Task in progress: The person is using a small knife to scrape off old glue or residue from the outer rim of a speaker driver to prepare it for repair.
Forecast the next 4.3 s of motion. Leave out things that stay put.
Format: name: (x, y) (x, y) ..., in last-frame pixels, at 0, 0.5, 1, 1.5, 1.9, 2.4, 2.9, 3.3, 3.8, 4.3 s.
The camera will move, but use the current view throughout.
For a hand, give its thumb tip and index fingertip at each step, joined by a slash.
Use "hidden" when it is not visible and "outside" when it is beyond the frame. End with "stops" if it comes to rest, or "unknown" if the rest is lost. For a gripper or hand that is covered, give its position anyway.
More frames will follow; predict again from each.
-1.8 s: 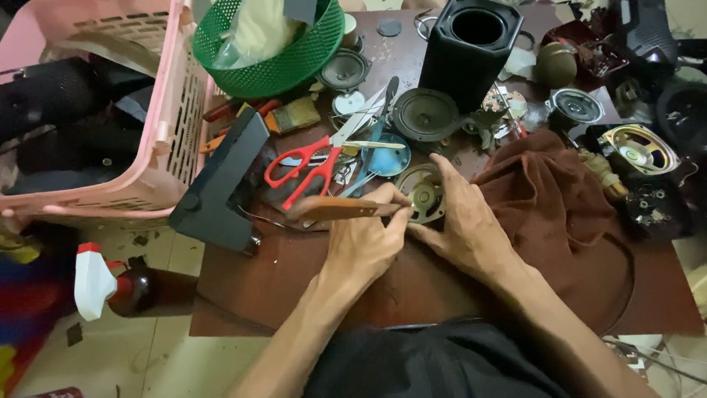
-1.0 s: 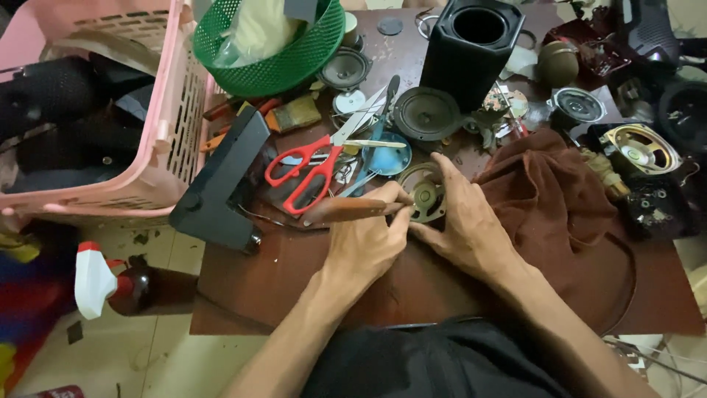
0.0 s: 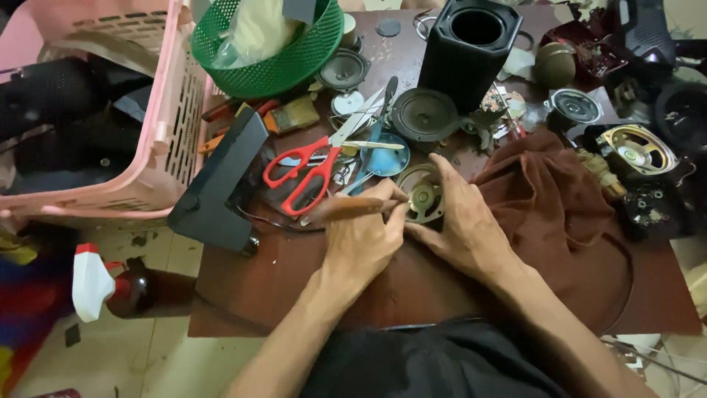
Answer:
small knife with wooden handle: (365, 206) (357, 206) (360, 205) (367, 220) (355, 210) (350, 199) (352, 207) (356, 207) (355, 204) (351, 201)

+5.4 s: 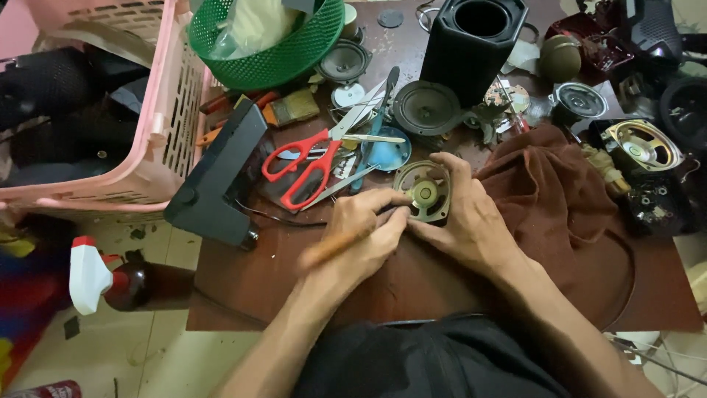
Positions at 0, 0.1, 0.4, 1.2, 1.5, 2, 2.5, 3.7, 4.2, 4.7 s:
small knife with wooden handle: (352, 234) (350, 224) (352, 214) (343, 195) (331, 185) (334, 178) (336, 193) (346, 199) (345, 197) (349, 202)
left hand: (405, 209)/(415, 203) (406, 210)/(414, 206) (403, 207)/(414, 207) (396, 198)/(407, 200) (394, 198)/(406, 196) (402, 204)/(412, 201) (401, 204)/(413, 201) (400, 203)/(409, 203) (399, 202)/(411, 206) (407, 205)/(413, 209)

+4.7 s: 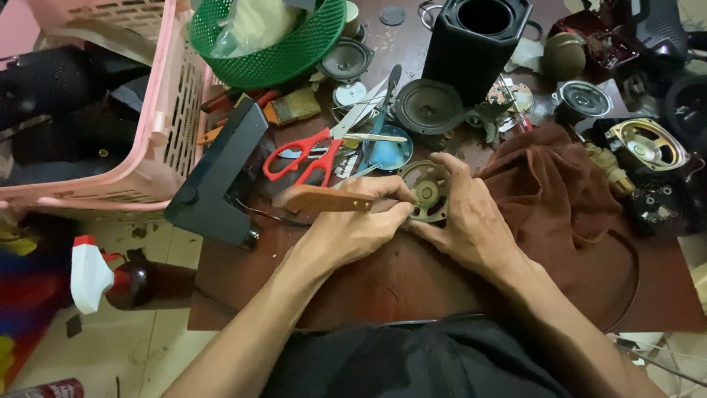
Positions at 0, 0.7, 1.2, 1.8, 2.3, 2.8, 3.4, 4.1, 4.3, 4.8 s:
small knife with wooden handle: (351, 202) (353, 214) (347, 214) (346, 217) (364, 209) (361, 182) (345, 185) (355, 194) (352, 192) (348, 180)
left hand: (409, 206)/(415, 210) (410, 211)/(421, 211) (408, 209)/(419, 208) (409, 213)/(412, 201) (415, 195)/(425, 190) (410, 197)/(418, 199) (414, 199)/(418, 198) (420, 202)/(425, 202) (423, 202)/(428, 203) (408, 194)/(412, 192)

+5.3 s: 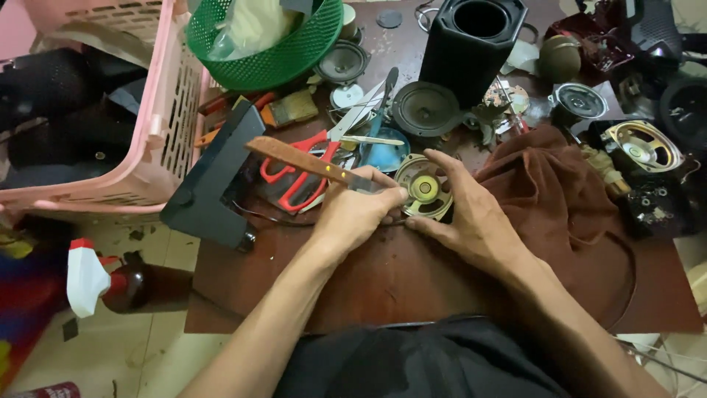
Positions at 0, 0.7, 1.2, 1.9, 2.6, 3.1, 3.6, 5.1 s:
small knife with wooden handle: (333, 172) (330, 161) (332, 164) (335, 161) (336, 160) (343, 183) (340, 167) (334, 162)
left hand: (404, 196)/(401, 193) (405, 194)/(399, 191) (412, 195)/(407, 193) (415, 194)/(406, 190) (414, 196)/(409, 193) (422, 195)/(419, 191) (423, 193)/(416, 190) (412, 194)/(406, 190)

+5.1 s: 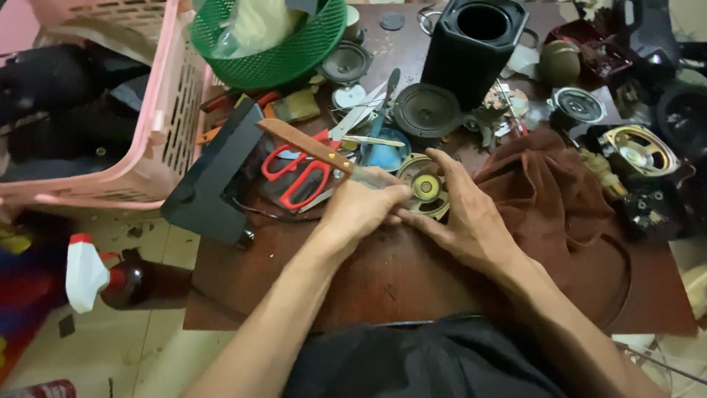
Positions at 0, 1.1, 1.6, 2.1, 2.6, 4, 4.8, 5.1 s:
small knife with wooden handle: (335, 160) (334, 174) (370, 191) (351, 199) (363, 205) (377, 230) (357, 217) (358, 221)
left hand: (412, 193)/(406, 189) (414, 199)/(411, 194) (418, 202)/(419, 202) (415, 197)/(413, 198) (410, 190)/(411, 192) (418, 199)/(418, 201) (408, 189)/(411, 189) (409, 197)/(412, 196)
right hand: (402, 218)/(425, 146) (408, 219)/(429, 145) (415, 218)/(428, 145) (408, 213)/(429, 140) (410, 212)/(431, 141) (412, 214)/(431, 143) (436, 179)/(435, 156) (437, 179)/(432, 153)

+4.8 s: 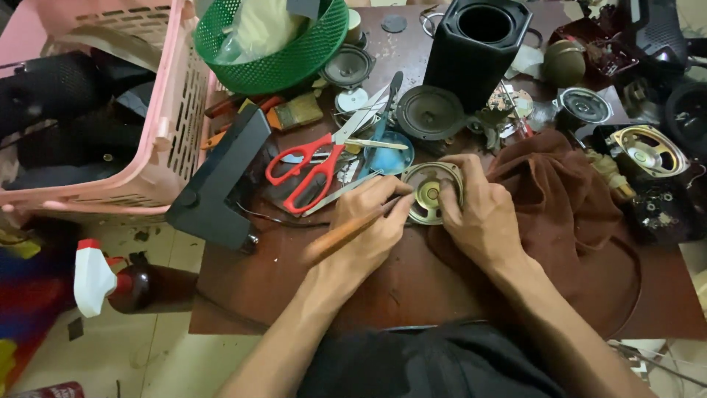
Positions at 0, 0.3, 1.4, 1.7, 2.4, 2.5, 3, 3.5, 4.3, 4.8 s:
small knife with wooden handle: (361, 222) (362, 226) (361, 201) (357, 216) (360, 201) (361, 208) (359, 198) (351, 196) (359, 213) (361, 215)
right hand: (440, 183)/(439, 160) (441, 183)/(436, 157) (442, 180)/(430, 149) (444, 180)/(431, 147) (446, 177)/(429, 145) (447, 178)/(431, 146) (444, 177)/(428, 147) (440, 178)/(426, 152) stops

